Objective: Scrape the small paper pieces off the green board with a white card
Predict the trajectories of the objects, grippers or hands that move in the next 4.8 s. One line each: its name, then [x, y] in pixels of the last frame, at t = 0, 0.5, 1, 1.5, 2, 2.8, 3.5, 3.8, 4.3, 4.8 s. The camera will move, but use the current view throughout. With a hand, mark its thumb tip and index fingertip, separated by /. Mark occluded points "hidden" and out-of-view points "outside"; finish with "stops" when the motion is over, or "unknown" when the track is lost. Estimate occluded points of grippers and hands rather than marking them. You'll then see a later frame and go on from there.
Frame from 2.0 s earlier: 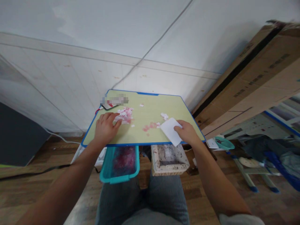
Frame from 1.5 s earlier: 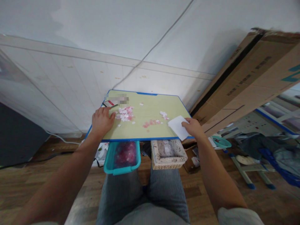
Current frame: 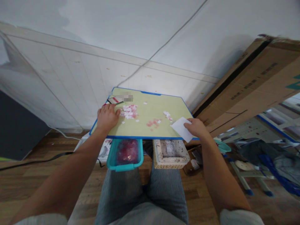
white card: [183, 129] [178, 128] [182, 122] [185, 122] [189, 123] [178, 122] [184, 127] [177, 121] [176, 118] [173, 121]
right hand: [186, 125]/[184, 124] [181, 124]/[179, 123] [185, 118]/[185, 115] [188, 118]/[189, 116] [193, 119]/[194, 118] [182, 119]/[180, 116] [187, 124]/[187, 120] [181, 118]/[180, 115] [179, 115]/[179, 112] [178, 118]/[177, 115]

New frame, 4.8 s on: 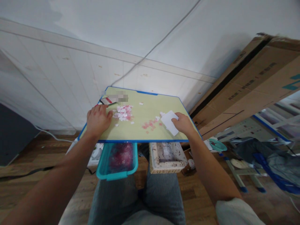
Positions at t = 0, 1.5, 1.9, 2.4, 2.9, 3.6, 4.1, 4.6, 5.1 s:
white card: [170, 122] [180, 122] [177, 121] [180, 130] [184, 125] [174, 119] [174, 121] [170, 123] [177, 119]
white paper pieces: [160, 117] [164, 112] stops
right hand: [175, 119]/[175, 117] [185, 120]/[183, 117] [183, 119]/[179, 117] [186, 128]/[182, 126] [188, 123]/[186, 121] [178, 117]/[176, 115] [177, 119]/[176, 116] [175, 120]/[172, 117] [182, 116]/[180, 113]

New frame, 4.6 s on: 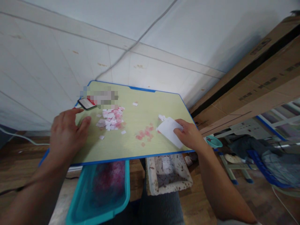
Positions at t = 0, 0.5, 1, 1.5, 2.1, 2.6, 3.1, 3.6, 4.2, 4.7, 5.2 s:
white card: [171, 132] [179, 125] [177, 122] [181, 119] [178, 126] [174, 127] [184, 136] [187, 143] [184, 140] [175, 124] [171, 121]
white paper pieces: [162, 118] [162, 118] [164, 117] [163, 117] [163, 117] [163, 117] [170, 120] [170, 121] [170, 121] [162, 117] [168, 124]
left hand: [90, 119]/[83, 110] [91, 119]/[85, 112] [95, 127]/[91, 118] [97, 128]/[93, 120] [96, 128]/[94, 119] [96, 128]/[93, 119] [96, 128]/[93, 119] [97, 127]/[92, 119] [95, 127]/[90, 118] stops
right hand: [178, 129]/[174, 124] [186, 122]/[183, 117] [182, 119]/[180, 115] [187, 116]/[185, 114] [183, 122]/[180, 120] [180, 123]/[177, 120] [190, 134]/[187, 128] [195, 140]/[192, 135] [191, 138]/[189, 134] [181, 122]/[179, 118] [178, 117]/[176, 114]

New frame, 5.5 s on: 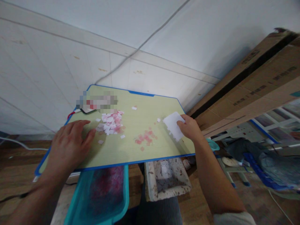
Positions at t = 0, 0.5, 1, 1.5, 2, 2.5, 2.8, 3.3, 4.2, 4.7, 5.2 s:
white card: [174, 125] [176, 127] [181, 130] [181, 131] [170, 133] [160, 141] [167, 142] [170, 143] [158, 124] [167, 136] [152, 135]
white paper pieces: [171, 133] [169, 130] [171, 131] [169, 129] [170, 127] stops
left hand: [94, 131]/[90, 121] [95, 131]/[89, 122] [95, 131]/[89, 122] [94, 132]/[89, 122] [92, 132]/[89, 122] [92, 132]/[87, 123] [92, 132]/[87, 123] [93, 132]/[87, 123] [91, 132]/[88, 122] [85, 131]/[83, 122] [72, 132]/[70, 124]
right hand: [179, 121]/[177, 119] [181, 123]/[179, 123] [187, 126]/[185, 123] [185, 129]/[183, 125] [176, 129]/[175, 126] [168, 138]/[165, 134] [173, 140]/[170, 135] [177, 141]/[175, 135] [162, 122]/[161, 119] [170, 134]/[171, 132] [154, 134]/[155, 129]

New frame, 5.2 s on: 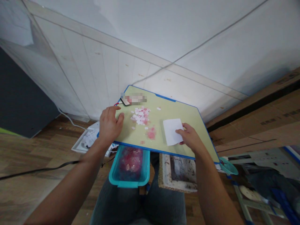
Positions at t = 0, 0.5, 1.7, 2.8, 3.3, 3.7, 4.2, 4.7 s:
white card: [173, 132] [161, 134] [197, 130] [200, 141] [196, 139] [182, 134] [183, 140] [142, 123]
white paper pieces: [189, 128] [189, 128] [188, 133] [182, 145] [180, 145] [180, 146] hidden hidden
left hand: [122, 115]/[121, 109] [116, 117]/[115, 111] [119, 116]/[116, 110] [118, 117]/[114, 110] [119, 117]/[114, 110] [119, 117]/[117, 112] [118, 117]/[116, 112] [115, 116]/[113, 111]
right hand: [175, 131]/[176, 128] [164, 133]/[160, 129] [201, 131]/[199, 128] [206, 141]/[201, 137] [200, 139]/[196, 135] [185, 133]/[180, 131] [188, 140]/[184, 139] [147, 122]/[142, 119]

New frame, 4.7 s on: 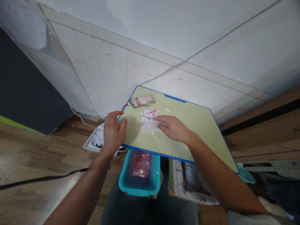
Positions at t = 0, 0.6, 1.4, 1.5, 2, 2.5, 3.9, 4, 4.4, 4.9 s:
white card: [152, 126] [155, 126] [205, 165] [207, 161] [179, 106] [156, 117] [192, 128] [191, 129] [191, 136] [192, 124]
pile of mixed pink and white paper pieces: [150, 116] [150, 116] [150, 116] [150, 116] [150, 116] [147, 124] stops
left hand: [125, 119]/[123, 114] [125, 120]/[124, 114] [126, 120]/[124, 114] [127, 120]/[125, 114] [126, 119]/[125, 114] [126, 119]/[125, 114] [127, 119]/[125, 115] [127, 119]/[125, 115] [129, 121]/[126, 115] [142, 98]/[139, 92]
right hand: [158, 125]/[152, 122] [161, 128]/[154, 126] [219, 170]/[211, 167] [221, 165]/[214, 161] [181, 104]/[179, 103] [158, 116]/[156, 114] [196, 125]/[195, 123] [197, 128]/[195, 126] [198, 134]/[195, 131] [198, 123]/[194, 121]

